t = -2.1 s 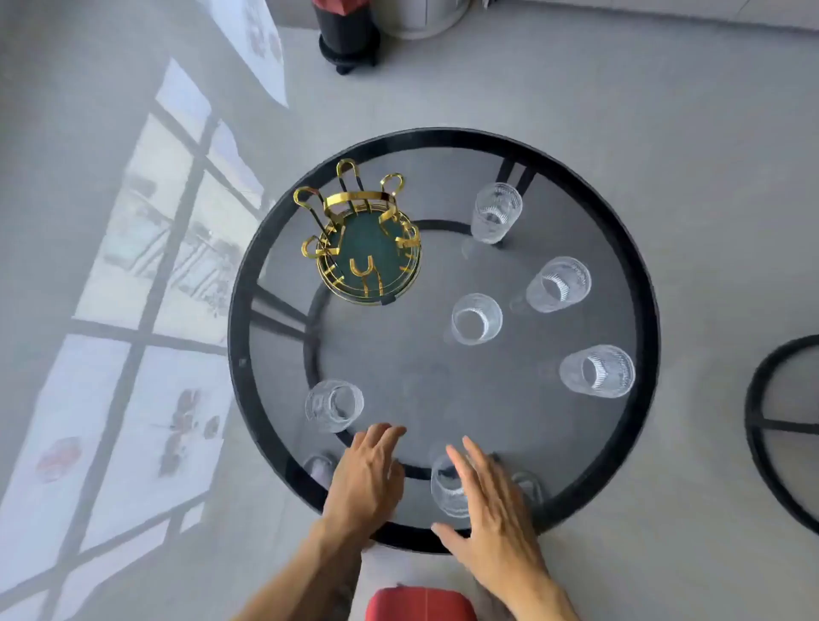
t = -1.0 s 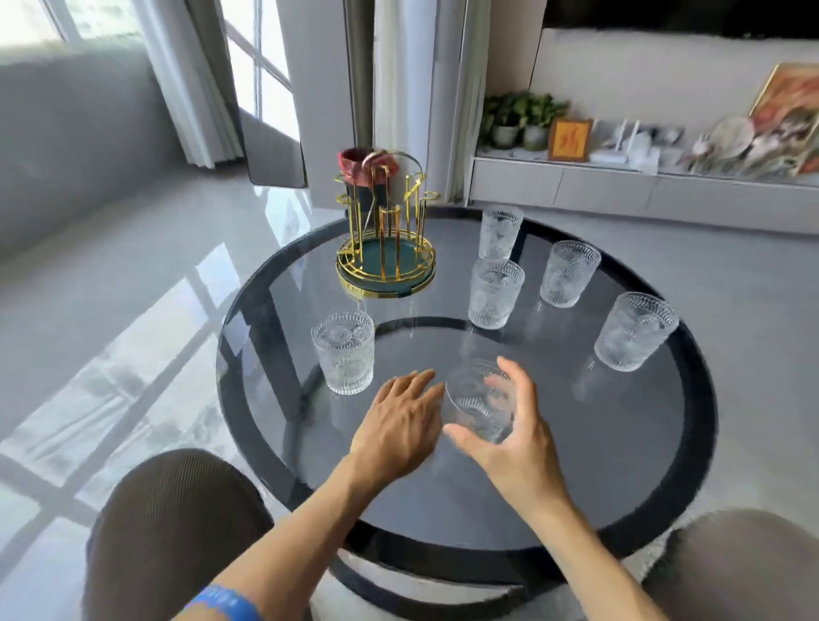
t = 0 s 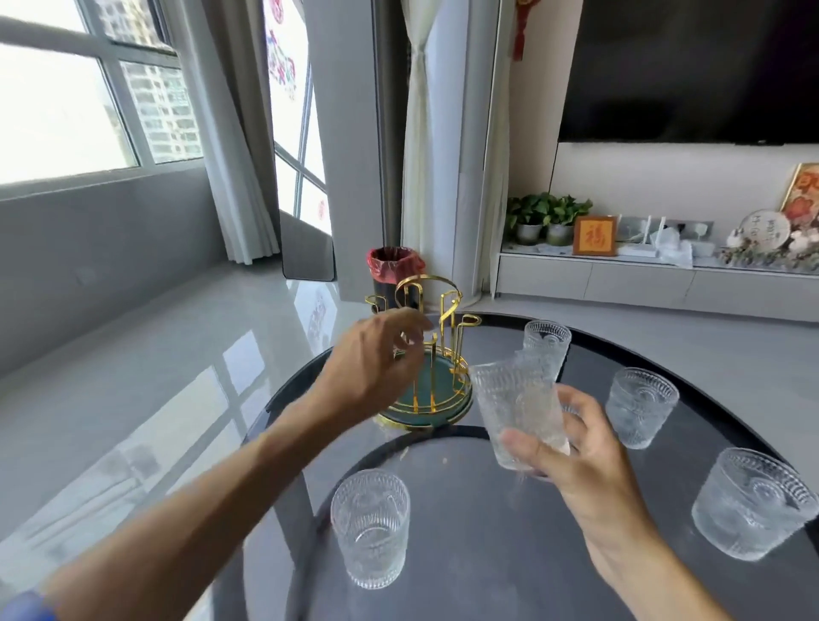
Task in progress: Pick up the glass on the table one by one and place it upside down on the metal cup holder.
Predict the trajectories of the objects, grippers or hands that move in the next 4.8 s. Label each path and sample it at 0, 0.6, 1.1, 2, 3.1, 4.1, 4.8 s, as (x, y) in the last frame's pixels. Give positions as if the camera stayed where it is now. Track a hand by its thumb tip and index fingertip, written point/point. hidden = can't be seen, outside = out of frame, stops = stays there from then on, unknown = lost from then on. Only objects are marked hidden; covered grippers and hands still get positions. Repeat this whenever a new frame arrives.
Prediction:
clear ribbed glass: (521, 412) (458, 329) (418, 361) (425, 362) stops
clear ribbed glass: (371, 528) (371, 528) (371, 528) (371, 528) (514, 355) (468, 341) (466, 340)
left hand: (415, 330)/(430, 321) (398, 290)/(410, 267) (403, 290)/(411, 269) (417, 545)/(397, 436) (438, 316)/(425, 293) (420, 307)/(428, 275) (580, 444)/(552, 374)
right hand: (508, 434)/(533, 380) (443, 325)/(483, 284) (403, 358)/(412, 330) (464, 484)/(460, 466) (530, 332)/(517, 345) (451, 346)/(463, 315) (601, 457)/(603, 424)

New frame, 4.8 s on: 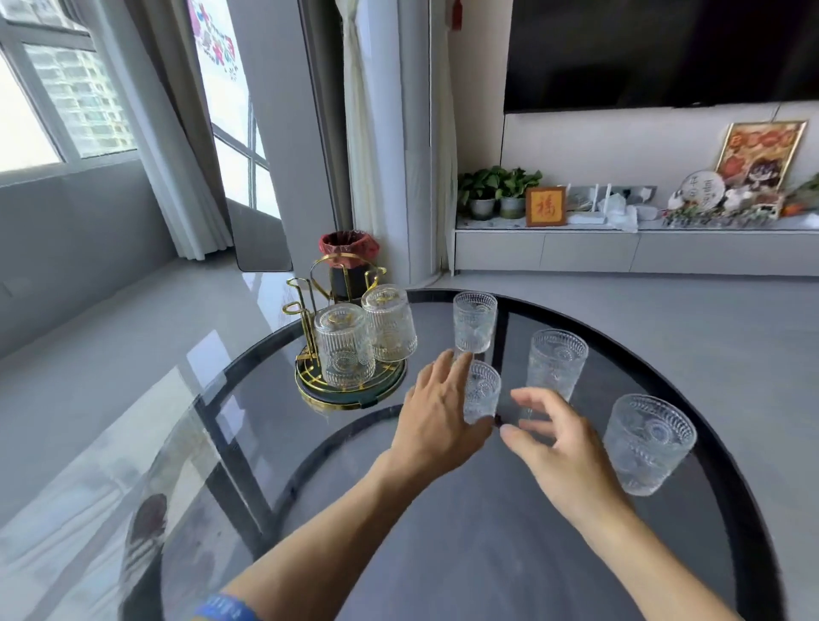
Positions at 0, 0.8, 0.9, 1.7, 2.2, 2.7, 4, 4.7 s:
clear ribbed glass: (477, 392) (481, 369) (474, 386) (414, 226) (387, 261) (388, 289) (376, 286) (376, 286)
clear ribbed glass: (646, 443) (646, 443) (646, 443) (646, 443) (646, 443) (646, 443) (646, 443) (520, 451)
left hand: (491, 416)/(466, 349) (499, 402)/(464, 332) (490, 426)/(460, 343) (350, 276)/(346, 250) (332, 266)/(342, 251) (334, 264)/(343, 252) (500, 539)/(493, 462) (494, 492)/(456, 431)
right hand: (501, 427)/(504, 395) (514, 392)/(498, 394) (518, 386)/(477, 390) (402, 210)/(412, 181) (376, 265)/(367, 233) (377, 296)/(370, 272) (598, 451)/(624, 395) (506, 467)/(547, 414)

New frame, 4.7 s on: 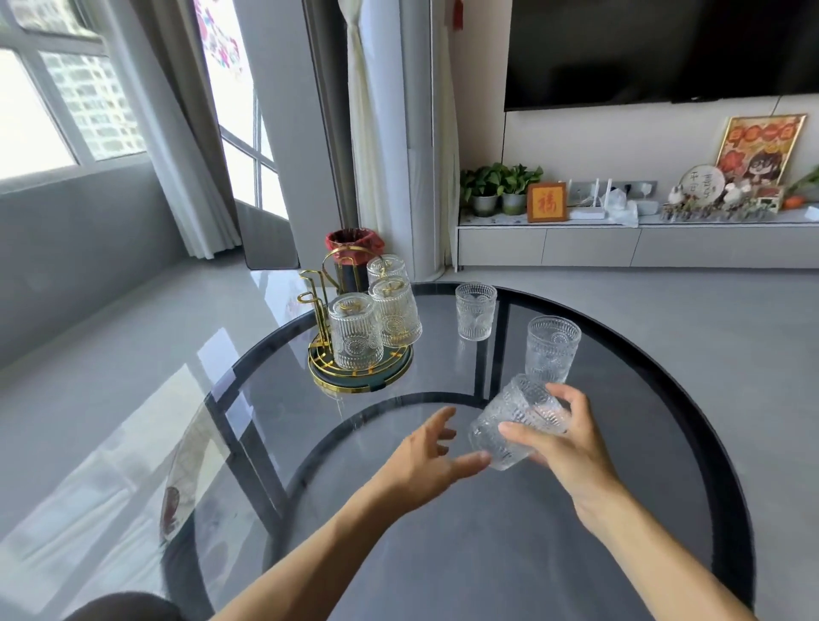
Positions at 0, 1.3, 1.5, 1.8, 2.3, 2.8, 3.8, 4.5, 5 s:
clear ribbed glass: (517, 421) (278, 291) (293, 298) (306, 315) stops
clear ribbed glass: (550, 350) (550, 350) (550, 350) (550, 350) (550, 350) (550, 350) (539, 355) (317, 312) (256, 245)
left hand: (492, 455)/(459, 406) (307, 293)/(278, 254) (316, 302)/(292, 263) (325, 323)/(307, 281) (317, 335)/(291, 283) (444, 412)/(432, 345) (471, 413)/(449, 382) (292, 316)/(287, 293) (258, 236)/(233, 209)
right hand: (503, 431)/(541, 387) (329, 259)/(332, 243) (341, 265)/(335, 249) (351, 272)/(333, 250) (348, 279)/(348, 241) (497, 372)/(495, 339) (519, 353)/(557, 340) (346, 327)/(358, 288) (340, 253)/(338, 229)

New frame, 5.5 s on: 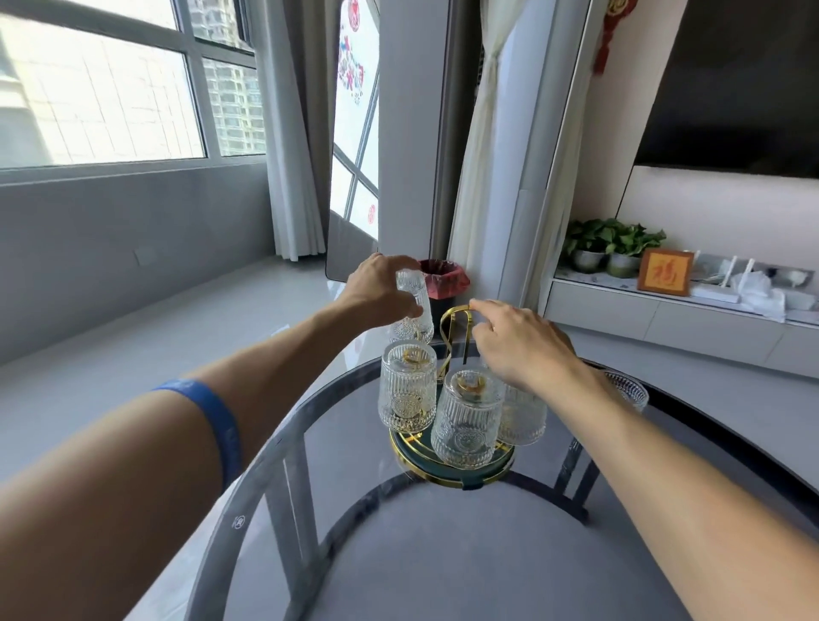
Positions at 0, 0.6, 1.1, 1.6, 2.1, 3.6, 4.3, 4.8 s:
clear ribbed glass: (409, 307) (413, 330) stops
clear ribbed glass: (622, 394) (622, 394) (622, 394) (622, 394) (622, 394) (575, 428) (391, 287) (444, 275)
left hand: (420, 312)/(420, 266) (421, 335)/(431, 308) (435, 313)/(428, 270) (596, 581)/(579, 501) (602, 550)/(573, 479) (550, 426)/(542, 421) (375, 277)/(360, 284) (468, 264)/(440, 234)
right hand: (478, 317)/(467, 294) (486, 311)/(472, 314) (497, 323)/(502, 292) (647, 503)/(666, 448) (610, 450)/(675, 409) (587, 447)/(594, 396) (464, 333)/(488, 291) (473, 337)/(477, 297)

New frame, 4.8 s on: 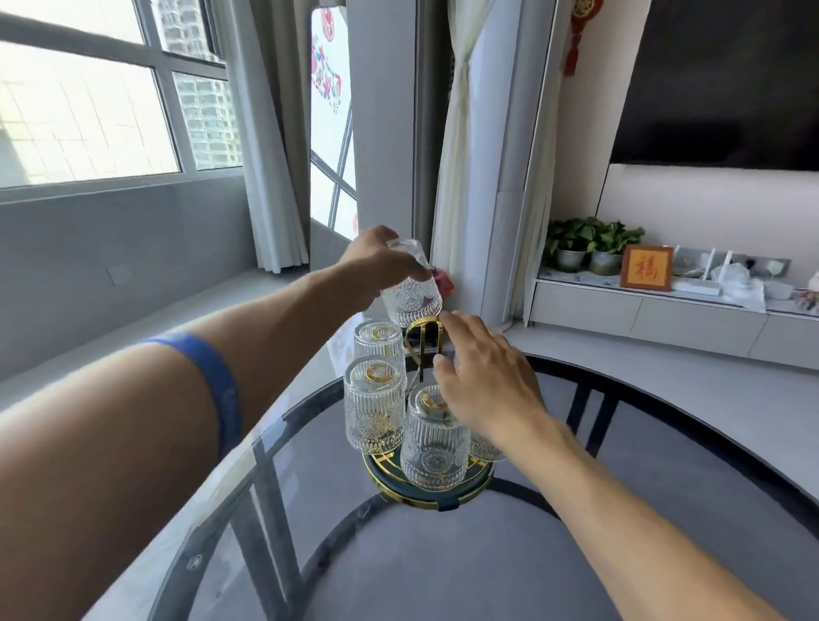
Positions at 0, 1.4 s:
clear ribbed glass: (409, 284) (429, 347)
left hand: (432, 273)/(404, 243) (446, 281)/(447, 313)
right hand: (438, 350)/(441, 307) (453, 337)/(440, 302)

